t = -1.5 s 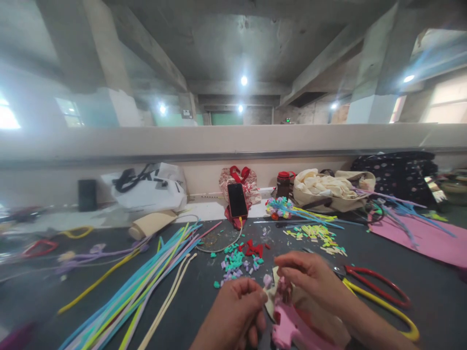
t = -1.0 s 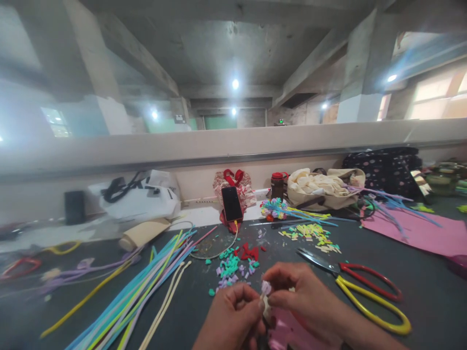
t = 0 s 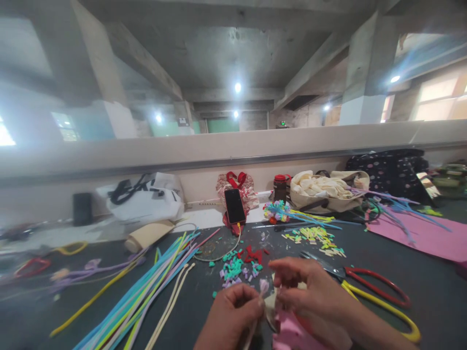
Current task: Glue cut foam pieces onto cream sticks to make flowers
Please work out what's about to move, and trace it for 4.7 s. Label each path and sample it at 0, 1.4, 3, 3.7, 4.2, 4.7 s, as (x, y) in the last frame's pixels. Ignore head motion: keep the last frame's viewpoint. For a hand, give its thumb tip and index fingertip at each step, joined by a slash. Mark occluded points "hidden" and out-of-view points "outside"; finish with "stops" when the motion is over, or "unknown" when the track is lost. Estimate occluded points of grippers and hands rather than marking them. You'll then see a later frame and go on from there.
cream stick with lilac foam flower: (260, 299) (263, 329) (261, 318) (261, 317) (229, 307) (213, 313)
pink hot glue gun: (293, 331) (300, 322) hidden hidden hidden hidden
left hand: (269, 300)/(258, 310) (268, 291)/(266, 301) (268, 296)/(260, 306) (266, 297)/(260, 309) (234, 270)/(232, 287) (220, 265)/(216, 277)
right hand: (284, 301)/(266, 274) (312, 339)/(303, 330) unknown

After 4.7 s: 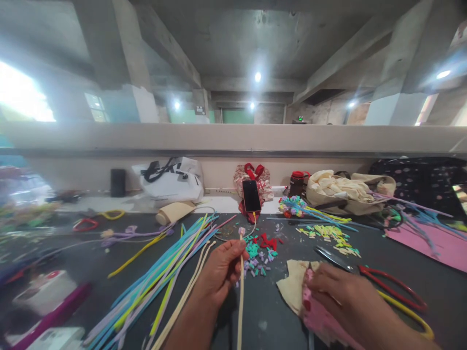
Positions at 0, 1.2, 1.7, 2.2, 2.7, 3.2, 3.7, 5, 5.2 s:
cream stick with lilac foam flower: (242, 280) (257, 279) (270, 282) (269, 283) (269, 283) (266, 287) (259, 302) stops
small lilac foam piece: hidden (267, 252) (276, 257) (272, 261) (274, 260) (274, 261) hidden hidden hidden
left hand: (247, 243)/(243, 252) (262, 255)/(262, 269) (272, 259)/(270, 267) (273, 259)/(270, 272) (274, 260)/(271, 277) (274, 262)/(269, 278) (277, 279)/(273, 290) stops

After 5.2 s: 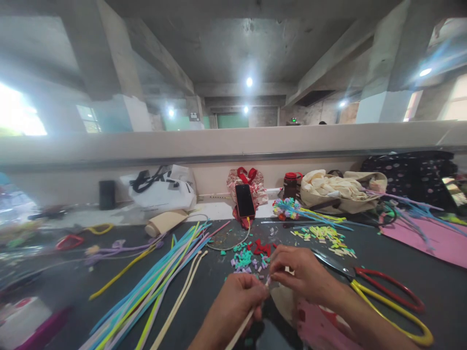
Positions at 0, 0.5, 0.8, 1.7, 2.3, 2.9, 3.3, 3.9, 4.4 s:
cream stick with lilac foam flower: (249, 316) (243, 302) (246, 304) (251, 315) (253, 301) (275, 303) (268, 304) (271, 286) (271, 285)
left hand: (267, 290)/(262, 300) (262, 273)/(258, 286) (265, 278)/(265, 293) unknown
right hand: (272, 276)/(272, 281) (280, 254)/(272, 258) (280, 291)/(262, 256) (276, 313)/(270, 294) (278, 294)/(266, 263) (274, 275)/(265, 267) (271, 274)/(262, 267) (276, 296)/(265, 278) (276, 293)/(270, 279)

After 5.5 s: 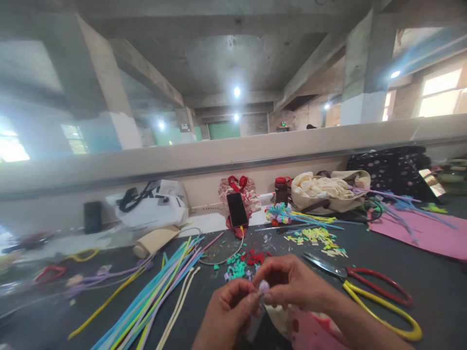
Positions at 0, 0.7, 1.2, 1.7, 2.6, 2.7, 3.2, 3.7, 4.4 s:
cream stick with lilac foam flower: (261, 294) (245, 294) (247, 306) (248, 310) (261, 298) (259, 296) (246, 311) (250, 312) (246, 305)
left hand: (262, 294)/(258, 303) (251, 283)/(252, 295) (255, 286)/(257, 297) (259, 289)/(256, 305) (267, 295)/(260, 310) (265, 294)/(260, 307) (253, 290)/(248, 299) (258, 294)/(250, 300) (252, 285)/(248, 296)
right hand: (264, 302)/(256, 290) (265, 278)/(254, 262) (261, 285)/(252, 267) (260, 300)/(255, 284) (266, 306)/(258, 293) (270, 312)/(253, 281) (266, 270)/(262, 272) (255, 281)/(250, 279) (264, 280)/(261, 284)

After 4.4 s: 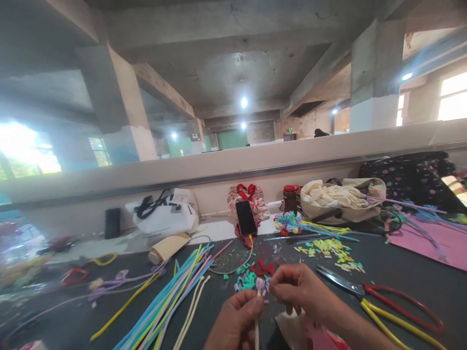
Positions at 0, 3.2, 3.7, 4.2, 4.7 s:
cream stick with lilac foam flower: (258, 316) (274, 333) (242, 319) (223, 333) (225, 341)
pink hot glue gun: (324, 338) hidden hidden outside outside
left hand: (263, 295)/(259, 306) (278, 311)/(273, 318) (243, 283)/(239, 293) (230, 287)/(226, 298) (234, 289)/(232, 303)

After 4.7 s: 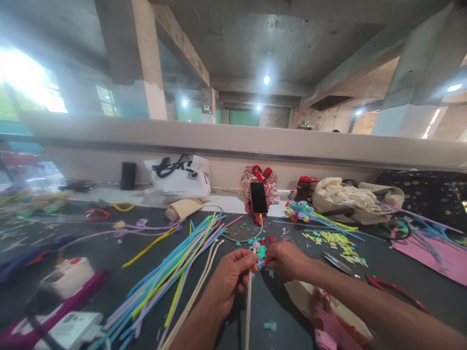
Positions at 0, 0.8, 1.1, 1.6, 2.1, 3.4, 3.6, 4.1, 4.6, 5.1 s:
cream stick with lilac foam flower: (250, 292) (262, 289) (266, 290) (269, 292) (273, 294) (262, 303) (261, 304) (262, 304) (264, 300) (264, 285)
left hand: (259, 254)/(254, 264) (267, 258)/(264, 269) (272, 262)/(267, 273) (273, 266)/(268, 277) (280, 271)/(274, 285) (276, 283)/(271, 290) (276, 283)/(272, 291) (276, 284)/(272, 291) (274, 284)/(272, 290) (277, 269)/(271, 276)
right hand: (274, 264)/(269, 270) (278, 266)/(275, 264) (275, 265)/(275, 270) (277, 268)/(273, 273) (281, 277)/(283, 282) (287, 271)/(287, 277) (285, 270)/(286, 278) (285, 270)/(285, 277) (284, 269)/(283, 276) (286, 267)/(279, 264)

